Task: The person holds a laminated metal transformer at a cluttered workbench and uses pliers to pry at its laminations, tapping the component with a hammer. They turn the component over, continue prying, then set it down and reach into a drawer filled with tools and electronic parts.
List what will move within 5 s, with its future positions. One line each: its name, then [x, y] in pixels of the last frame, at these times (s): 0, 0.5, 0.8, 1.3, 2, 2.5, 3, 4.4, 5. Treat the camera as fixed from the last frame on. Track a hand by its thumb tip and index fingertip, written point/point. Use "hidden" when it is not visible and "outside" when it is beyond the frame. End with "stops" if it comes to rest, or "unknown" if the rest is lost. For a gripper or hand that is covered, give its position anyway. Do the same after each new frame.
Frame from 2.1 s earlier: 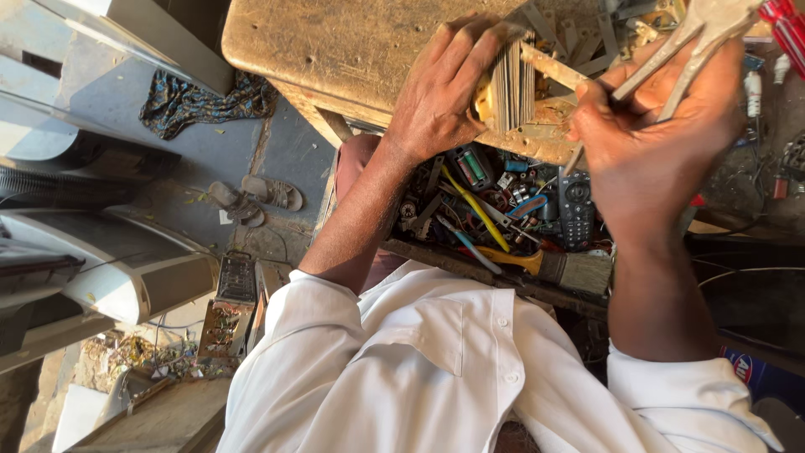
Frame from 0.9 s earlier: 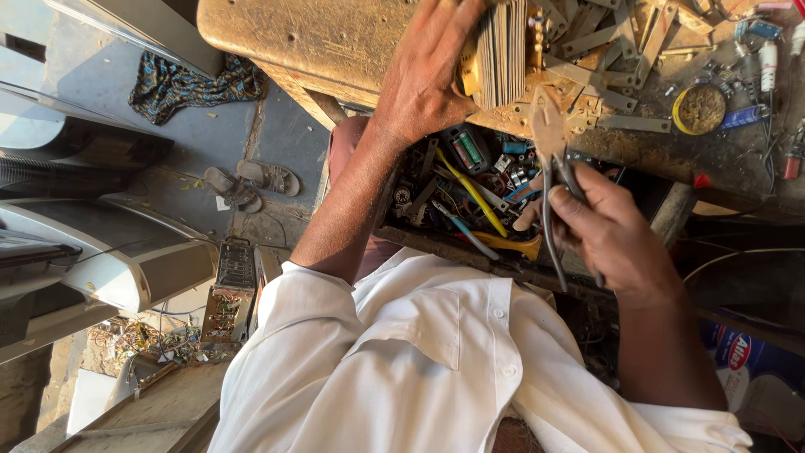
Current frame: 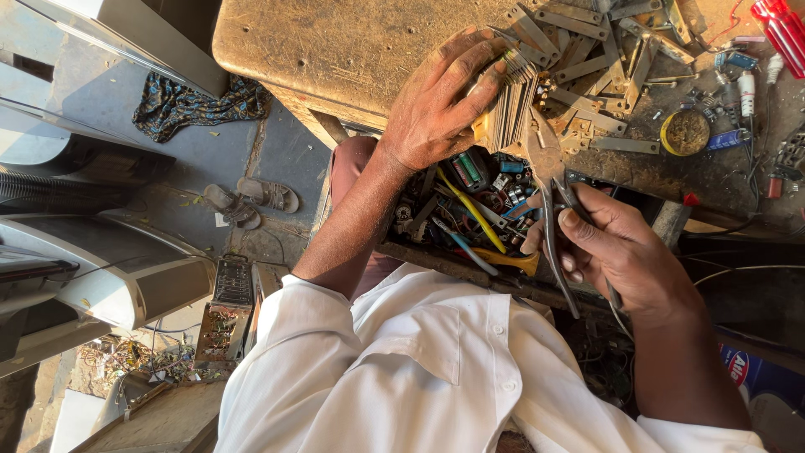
laminated metal transformer: [507, 103] [500, 83] [501, 91] [497, 90] [501, 82] [502, 83] [500, 84] [479, 67] [479, 61]
metal pliers: [551, 179] [560, 174] [575, 186] [550, 203] [531, 183] [530, 180] [532, 180] [573, 144] [530, 175]
left hand: [487, 103]/[504, 64] [459, 107]/[512, 46] [503, 161]/[509, 73] [503, 142]/[486, 50] [505, 137]/[486, 45] [504, 138]/[485, 45] [504, 142]/[486, 48] [464, 60]/[447, 3] [480, 78]/[454, 2]
right hand: [564, 214]/[545, 210] [571, 209]/[547, 200] [585, 219]/[559, 207] [553, 241]/[529, 220] [542, 219]/[516, 206] [543, 216]/[517, 201] [551, 202]/[513, 199] [574, 172]/[559, 154] [535, 200]/[513, 185]

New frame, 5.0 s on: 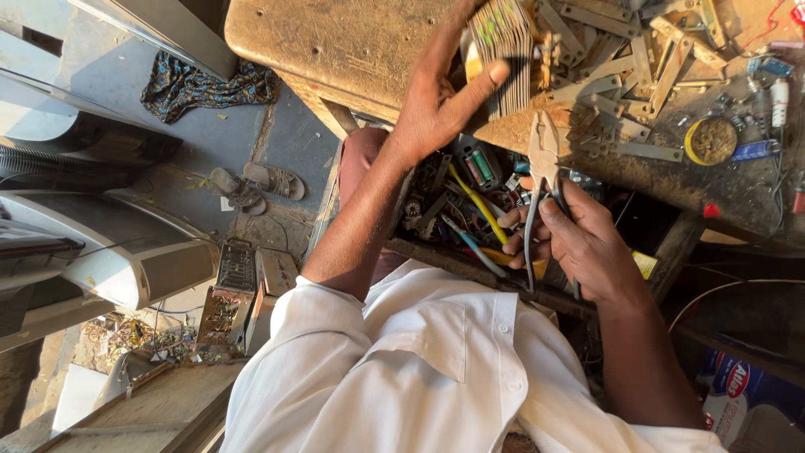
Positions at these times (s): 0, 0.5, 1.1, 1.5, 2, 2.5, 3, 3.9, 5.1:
laminated metal transformer: [501, 57] [523, 79] [522, 79] [523, 78] [522, 77] [525, 76] [522, 66] [523, 78] [520, 81]
metal pliers: [545, 176] [573, 186] [542, 196] [540, 189] [546, 186] [546, 195] [583, 260] [547, 198] [572, 182]
thin metal lamination strip: hidden hidden hidden hidden hidden [527, 122] [557, 158] hidden hidden
left hand: [500, 74]/outside [528, 135]/[500, 29] [507, 135]/[498, 39] [505, 135]/[495, 39] [512, 139]/[498, 32] [515, 141]/[497, 30] [518, 120]/[489, 21] [519, 140]/[496, 34] [512, 141]/[495, 36]
right hand: [549, 203]/[526, 186] [567, 228]/[553, 199] [550, 232]/[525, 212] [554, 229]/[525, 212] [567, 223]/[534, 206] [560, 224]/[529, 234] [589, 295]/[560, 290] [564, 232]/[535, 220] [593, 213]/[551, 203]

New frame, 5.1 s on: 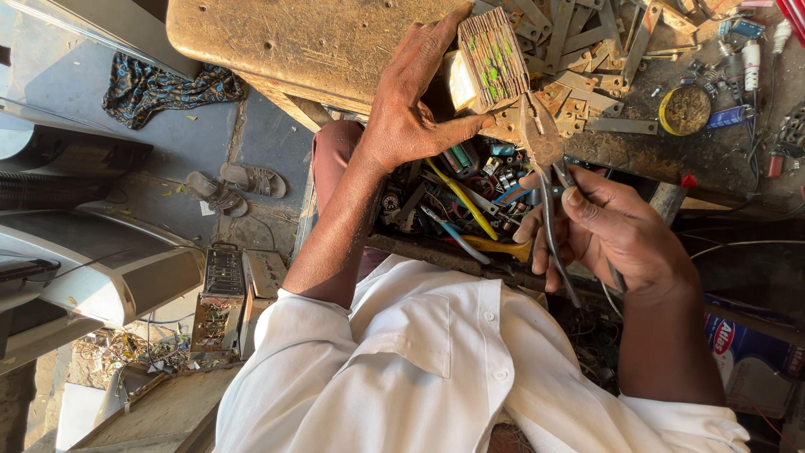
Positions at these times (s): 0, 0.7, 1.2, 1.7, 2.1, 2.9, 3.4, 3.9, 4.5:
laminated metal transformer: [488, 62] [484, 60] [483, 64] [485, 77] [507, 90] [523, 94] [521, 85] stops
metal pliers: [548, 164] [547, 162] [552, 188] [560, 200] [653, 254] [545, 196] [704, 334] [559, 199] [565, 180]
left hand: [485, 125]/[457, 16] [482, 124]/[452, 20] [474, 121]/[465, 15] [494, 110]/[468, 8] [509, 117]/[500, 34] [482, 131]/[507, 44] [493, 116]/[504, 28] [476, 128]/[510, 33] [485, 122]/[509, 33]
right hand: [571, 195]/[529, 186] [561, 182]/[536, 195] [552, 239]/[534, 192] [547, 259]/[541, 218] [578, 236]/[645, 215] [539, 221]/[562, 214] [613, 233]/[644, 252] [564, 214]/[577, 220] [567, 193]/[581, 197]

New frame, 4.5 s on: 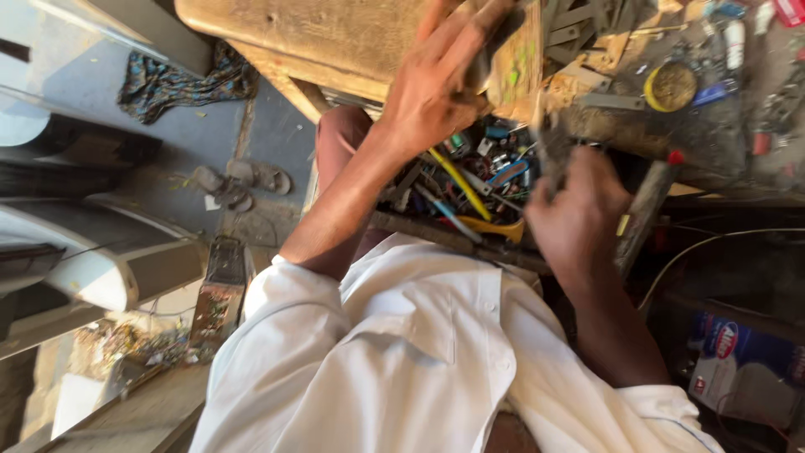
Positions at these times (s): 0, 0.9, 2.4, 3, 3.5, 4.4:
laminated metal transformer: [512, 60] [487, 31] outside outside [469, 35] [488, 32]
metal pliers: [555, 154] [571, 178] [549, 146] [549, 116] [562, 144] [562, 136]
left hand: [479, 100]/[499, 7] [490, 86]/outside [494, 26]/outside [498, 21]/outside [478, 73]/outside [499, 81]/outside
right hand: [557, 167]/[570, 170] [534, 204]/[548, 199] [541, 212]/[537, 159] [538, 173]/[534, 138] [554, 202]/[546, 167] [548, 189]/[547, 157]

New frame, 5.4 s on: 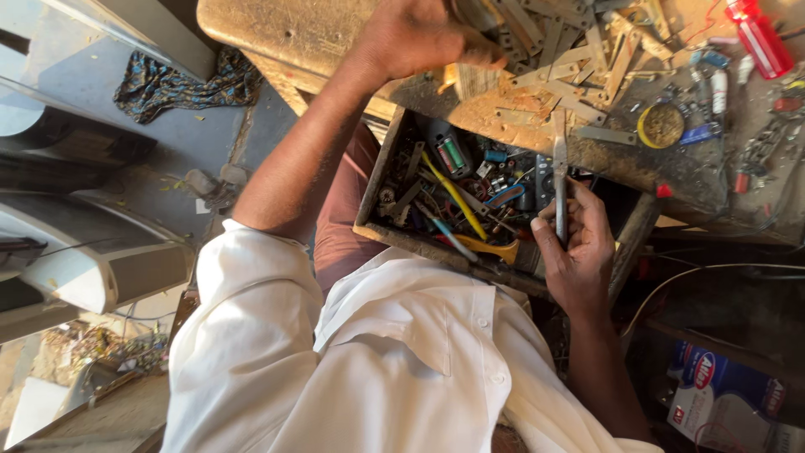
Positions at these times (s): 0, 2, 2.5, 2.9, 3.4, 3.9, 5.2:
laminated metal transformer: [475, 60] [494, 68] [472, 60] [470, 56] [475, 58] [480, 60] [483, 58]
metal pliers: [560, 170] [554, 192] [571, 188] [511, 173] [507, 163] [514, 162] [558, 199]
left hand: [503, 70]/[504, 37] [527, 54]/[489, 17] [476, 21]/[458, 6] [471, 30]/[474, 28] [476, 32]/[480, 29] [485, 35]/[478, 41] [497, 23]/[472, 13]
right hand: [535, 222]/[564, 182] [526, 212]/[552, 216] [524, 230]/[551, 212] [516, 217]/[495, 193] [514, 211]/[492, 193] [513, 217]/[503, 196] [538, 201]/[557, 212]

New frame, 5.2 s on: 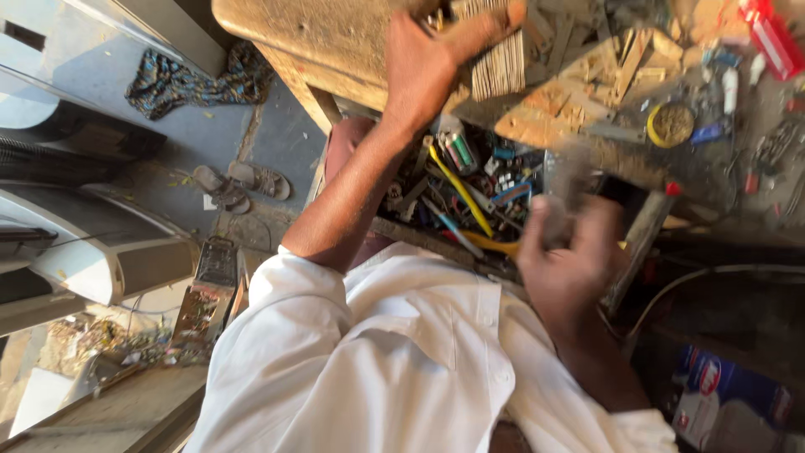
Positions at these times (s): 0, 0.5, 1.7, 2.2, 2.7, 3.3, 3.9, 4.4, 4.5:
laminated metal transformer: [494, 53] hidden [457, 63] [457, 71] [424, 43] [440, 53] [458, 74] [460, 84] [462, 88]
metal pliers: [566, 195] [684, 293] [521, 170] [519, 174] [532, 236] [562, 152] [520, 170] [522, 184] [523, 189]
thin metal lamination strip: hidden hidden [472, 91] [467, 95] [493, 154] hidden hidden hidden hidden
right hand: [546, 198]/[565, 208] [572, 197]/[589, 206] [514, 206]/[512, 183] [516, 204]/[514, 189] [527, 261]/[517, 248] [563, 183]/[541, 166] [521, 207]/[510, 204] [528, 213]/[517, 211] [524, 214]/[508, 207]

